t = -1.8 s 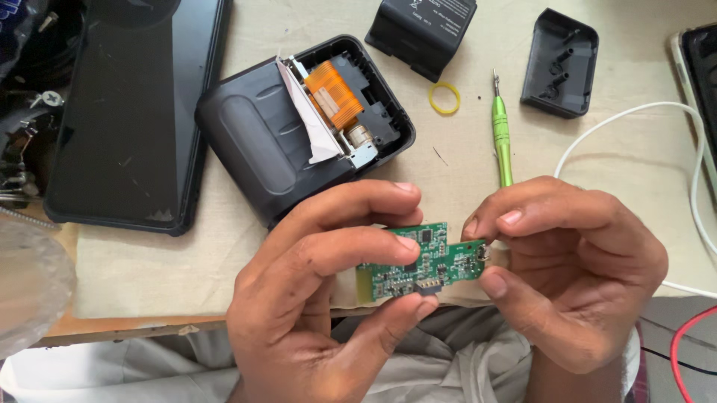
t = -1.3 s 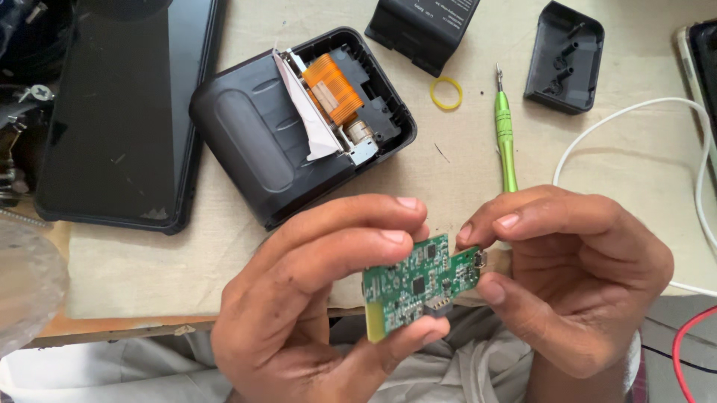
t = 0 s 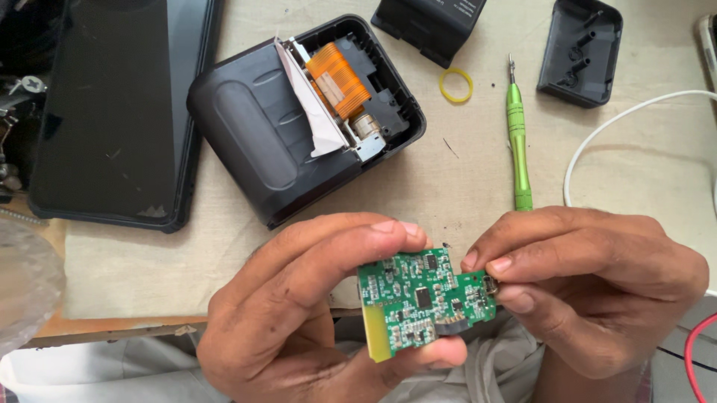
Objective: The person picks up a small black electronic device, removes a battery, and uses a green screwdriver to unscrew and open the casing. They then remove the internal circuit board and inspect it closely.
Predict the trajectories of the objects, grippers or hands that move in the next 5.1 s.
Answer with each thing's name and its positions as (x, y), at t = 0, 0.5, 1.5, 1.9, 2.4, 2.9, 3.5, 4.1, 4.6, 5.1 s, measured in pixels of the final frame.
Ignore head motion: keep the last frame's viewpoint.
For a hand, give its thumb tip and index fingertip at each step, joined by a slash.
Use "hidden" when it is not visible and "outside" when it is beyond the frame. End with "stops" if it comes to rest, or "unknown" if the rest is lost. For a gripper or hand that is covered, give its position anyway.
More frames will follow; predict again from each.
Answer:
green circuit board: (426, 300) (426, 294) (442, 260) (437, 264) (436, 277) (439, 267) (450, 266) (455, 267) (454, 258) (460, 275)
left hand: (454, 342)/(392, 235) (458, 332)/(397, 235) (457, 305)/(422, 197) (459, 310)/(413, 203) (466, 324)/(418, 225) (469, 311)/(416, 219) (478, 309)/(418, 221) (478, 313)/(425, 219) (456, 291)/(425, 225) (450, 290)/(439, 259)
right hand: (498, 275)/(505, 253) (497, 262)/(507, 248) (549, 254)/(546, 235) (538, 248)/(529, 231) (535, 242)/(528, 229) (539, 245)/(533, 231) (559, 241)/(550, 222) (562, 241)/(550, 229) (553, 251)/(551, 215) (532, 263)/(536, 243)

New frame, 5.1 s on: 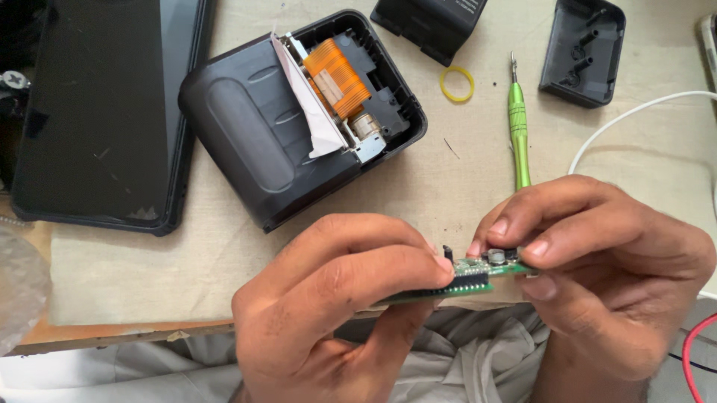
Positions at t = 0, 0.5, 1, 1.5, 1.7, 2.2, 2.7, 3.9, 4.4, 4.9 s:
green circuit board: (459, 278) (441, 287) (439, 288) (444, 258) (452, 241) (446, 222) (452, 228) (436, 229) stops
left hand: (451, 294)/(441, 264) (429, 311)/(438, 317) (428, 309)/(439, 317) (420, 272)/(408, 243) (443, 271)/(435, 214) (437, 260)/(413, 184) (452, 255)/(439, 167) (388, 349)/(407, 326) unknown
right hand: (534, 266)/(537, 246) (512, 276)/(551, 237) (509, 279)/(554, 245) (515, 270)/(554, 223) (525, 246)/(560, 202) (557, 205)/(555, 198) (625, 163)/(632, 166) (550, 158)/(500, 167) (480, 108)/(462, 116) (521, 129)/(498, 149)

